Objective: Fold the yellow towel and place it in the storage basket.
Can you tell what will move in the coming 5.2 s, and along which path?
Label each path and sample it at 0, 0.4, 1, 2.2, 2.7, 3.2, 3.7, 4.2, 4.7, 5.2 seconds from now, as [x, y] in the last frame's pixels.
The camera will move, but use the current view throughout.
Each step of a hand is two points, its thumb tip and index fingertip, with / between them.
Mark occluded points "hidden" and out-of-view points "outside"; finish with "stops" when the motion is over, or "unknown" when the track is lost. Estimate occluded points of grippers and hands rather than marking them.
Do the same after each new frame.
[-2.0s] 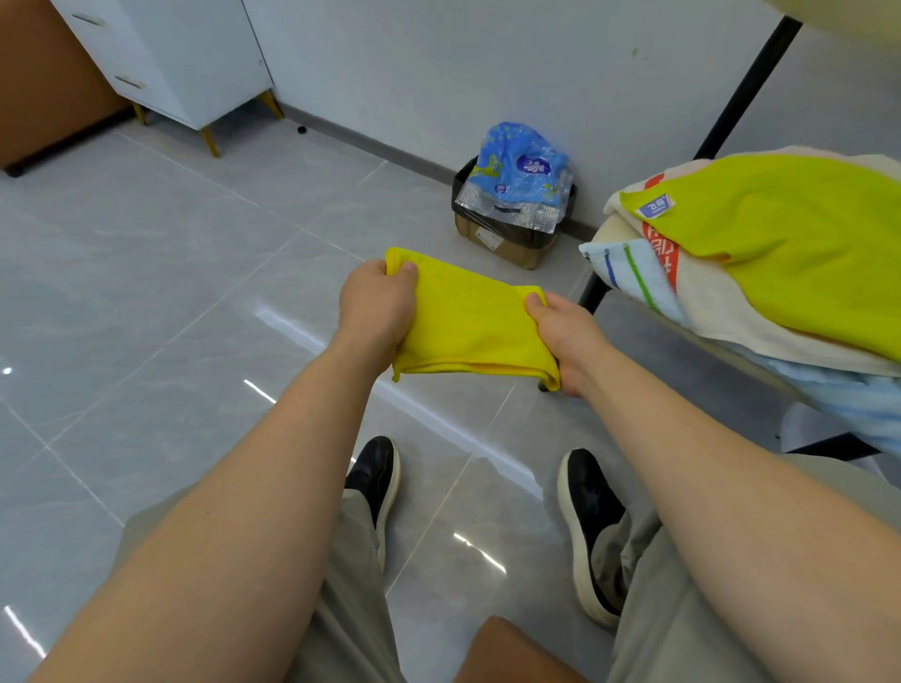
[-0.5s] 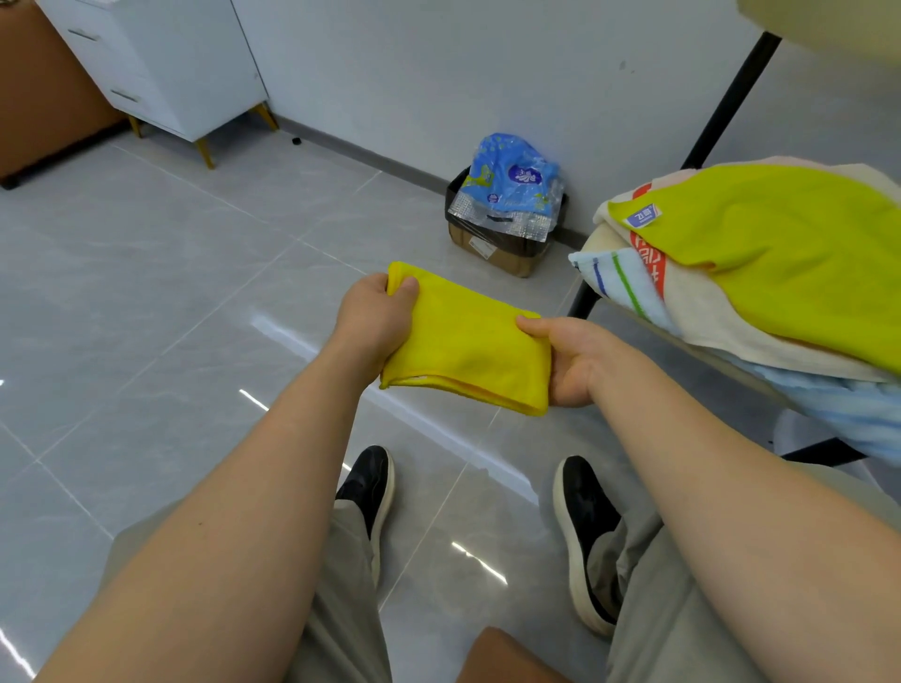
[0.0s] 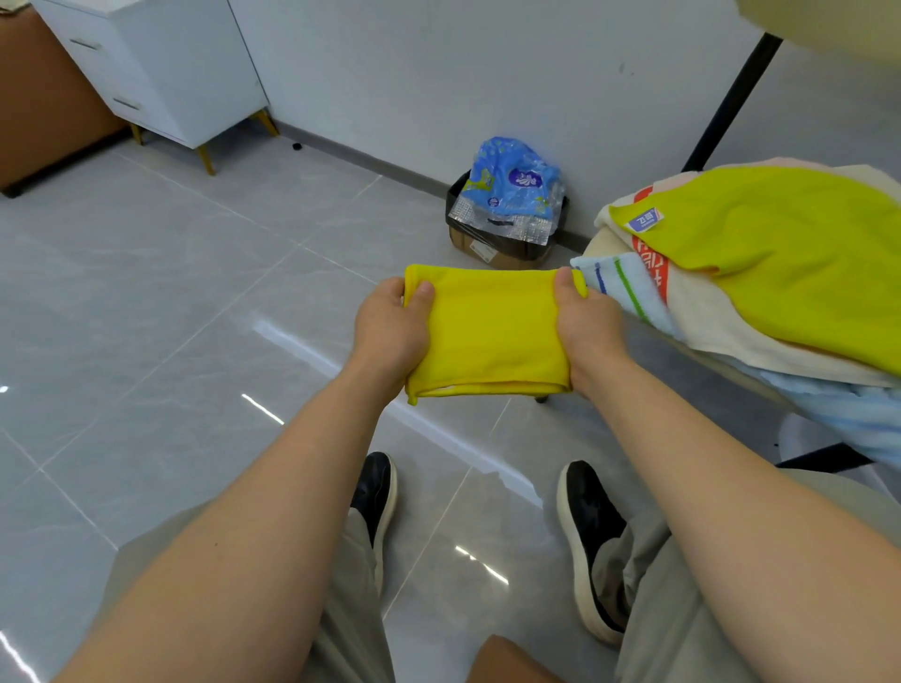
yellow towel: [490, 331] [491, 321] [511, 399] [502, 333] [516, 279] [517, 322] [511, 315] [506, 318] [498, 343] [473, 343]
left hand: [424, 279]/[423, 288] [417, 275]/[421, 280] [529, 358]/[524, 371] [454, 316]/[468, 316] [446, 281]/[469, 260] [435, 303]/[460, 289] [426, 271]/[459, 284] [447, 306]/[463, 303] [459, 322]/[466, 312] [441, 335]/[447, 336]
right hand: [568, 265]/[568, 279] [567, 261]/[556, 275] [514, 302]/[519, 325] [533, 311]/[519, 313] [575, 273]/[544, 247] [569, 294]/[558, 284] [561, 281]/[546, 268] [558, 282]/[526, 279] [531, 301]/[527, 309] [504, 339]/[492, 338]

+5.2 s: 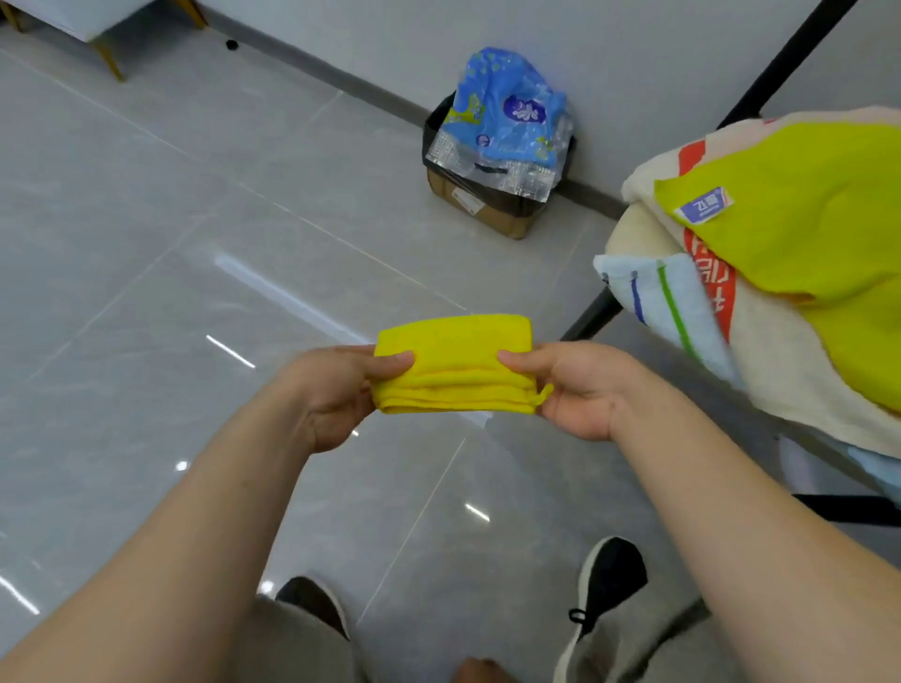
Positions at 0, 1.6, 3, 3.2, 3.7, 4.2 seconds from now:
yellow towel: [455, 363] hidden outside outside outside outside

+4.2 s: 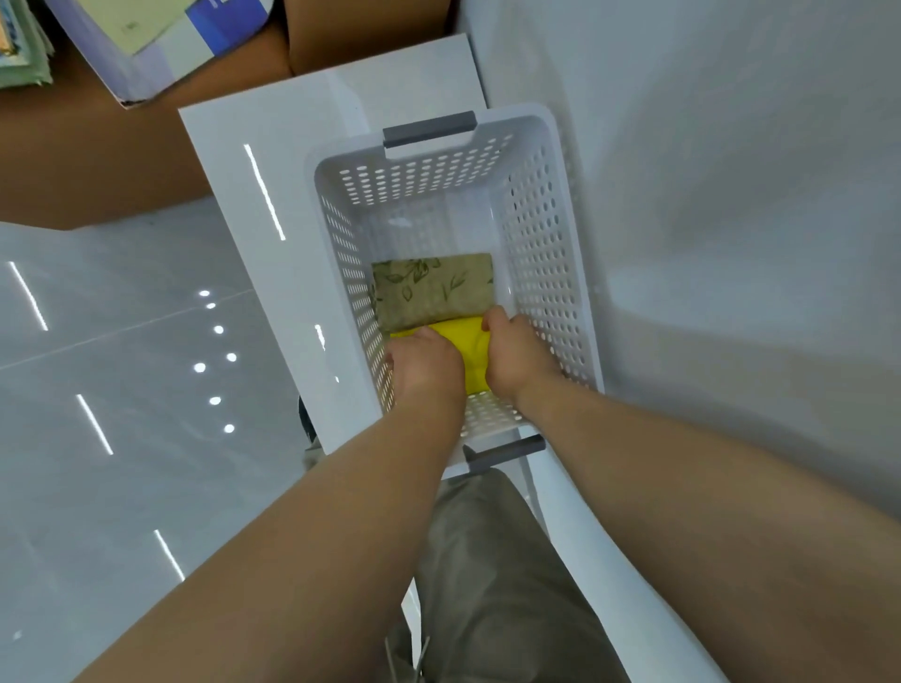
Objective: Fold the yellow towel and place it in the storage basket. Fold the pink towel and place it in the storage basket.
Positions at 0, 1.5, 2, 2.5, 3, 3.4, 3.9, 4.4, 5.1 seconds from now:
yellow towel: [459, 349] [459, 385] [459, 385] [459, 385] [459, 385] hidden hidden hidden hidden
left hand: [428, 365]/[423, 345] [416, 327]/[420, 305] [410, 420]/[398, 391] outside outside outside outside outside outside
right hand: [497, 348]/[491, 327] [476, 310]/[467, 294] [566, 431]/[544, 395] outside outside outside outside outside outside

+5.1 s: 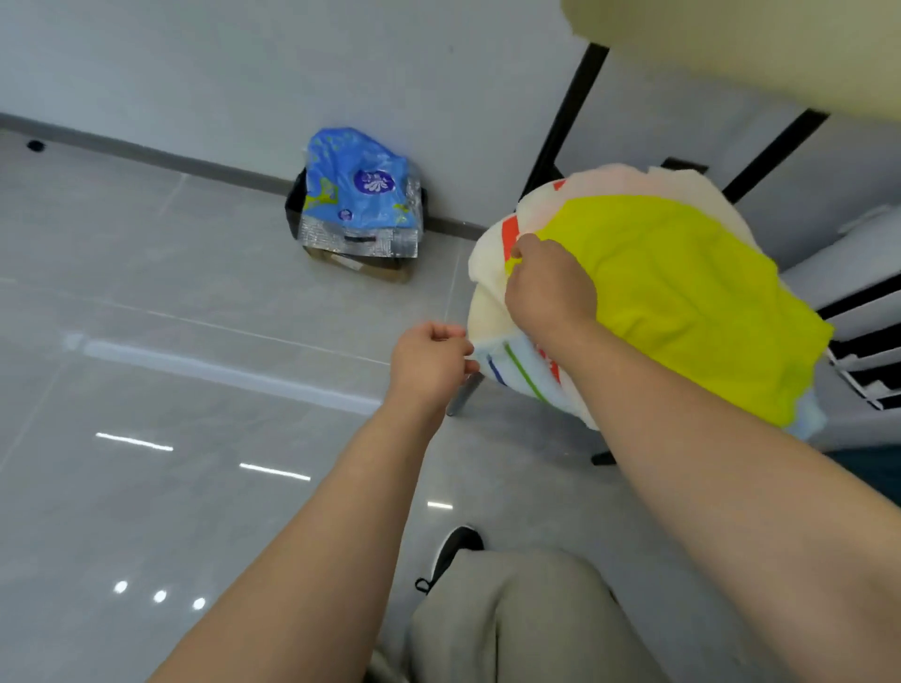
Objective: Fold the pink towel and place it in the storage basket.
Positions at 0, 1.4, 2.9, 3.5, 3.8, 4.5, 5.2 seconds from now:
yellow towel with purple label: [676, 299] outside [342, 512] [337, 494] [354, 500] [346, 506] [289, 513]
left hand: [459, 350]/[464, 342] outside [262, 472]/[260, 469] [283, 487]/[246, 487] [335, 501]/[298, 455] [321, 474]/[323, 473] [194, 458]/[202, 447]
right hand: [528, 268]/[522, 249] outside [387, 447]/[365, 453] [371, 473]/[340, 462] [347, 482]/[332, 479] [340, 494]/[370, 484] [358, 559]/[376, 532]

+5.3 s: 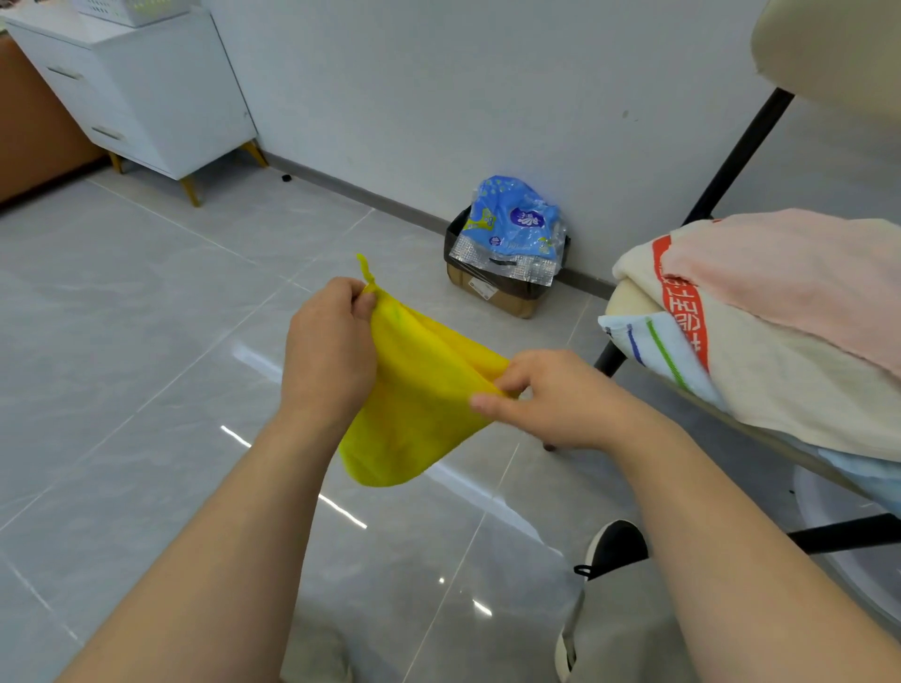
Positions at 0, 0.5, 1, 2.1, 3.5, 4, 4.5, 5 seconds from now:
yellow towel with purple label: [415, 390] [447, 379] [442, 388] [462, 416] [486, 402] [483, 378] [473, 387] [457, 395]
left hand: [360, 287]/[365, 296] [371, 307]/[382, 301] [378, 301]/[384, 300] [453, 340]/[456, 337] [442, 400]/[443, 400] [388, 383]/[388, 382] [366, 366]/[350, 359] [346, 364]/[345, 369]
right hand: [472, 398]/[505, 412] [518, 336]/[517, 336] [526, 337]/[524, 343] [503, 390]/[496, 345] [566, 308]/[560, 311] [599, 310]/[598, 323] [605, 321]/[596, 323] [560, 347]/[573, 347]

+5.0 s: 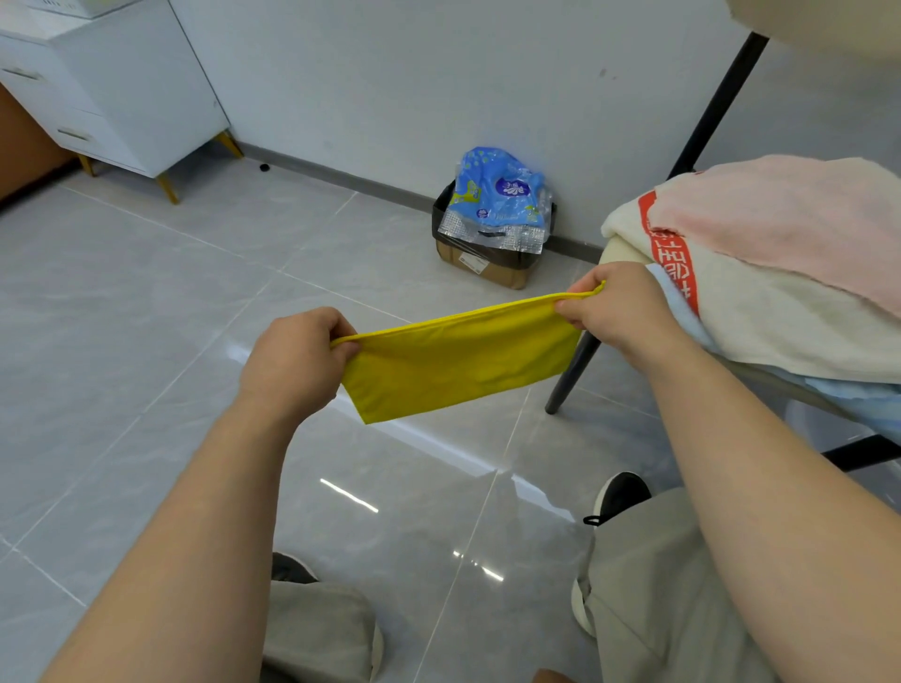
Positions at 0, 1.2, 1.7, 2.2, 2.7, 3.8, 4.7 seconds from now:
yellow towel with purple label: [462, 359] [461, 395] [481, 382] [483, 395] [491, 389] [506, 354] [504, 354]
left hand: [352, 338]/[351, 343] [426, 347]/[409, 355] [470, 351]/[465, 341] [477, 337]/[459, 342] [494, 361]/[487, 341] [538, 380]/[466, 375] [498, 387]/[469, 382]
right hand: [556, 305]/[569, 303] [520, 359]/[514, 344] [494, 365]/[483, 354] [476, 345]/[484, 346] [494, 344]/[470, 316] [503, 304]/[504, 300] [506, 297]/[505, 294]

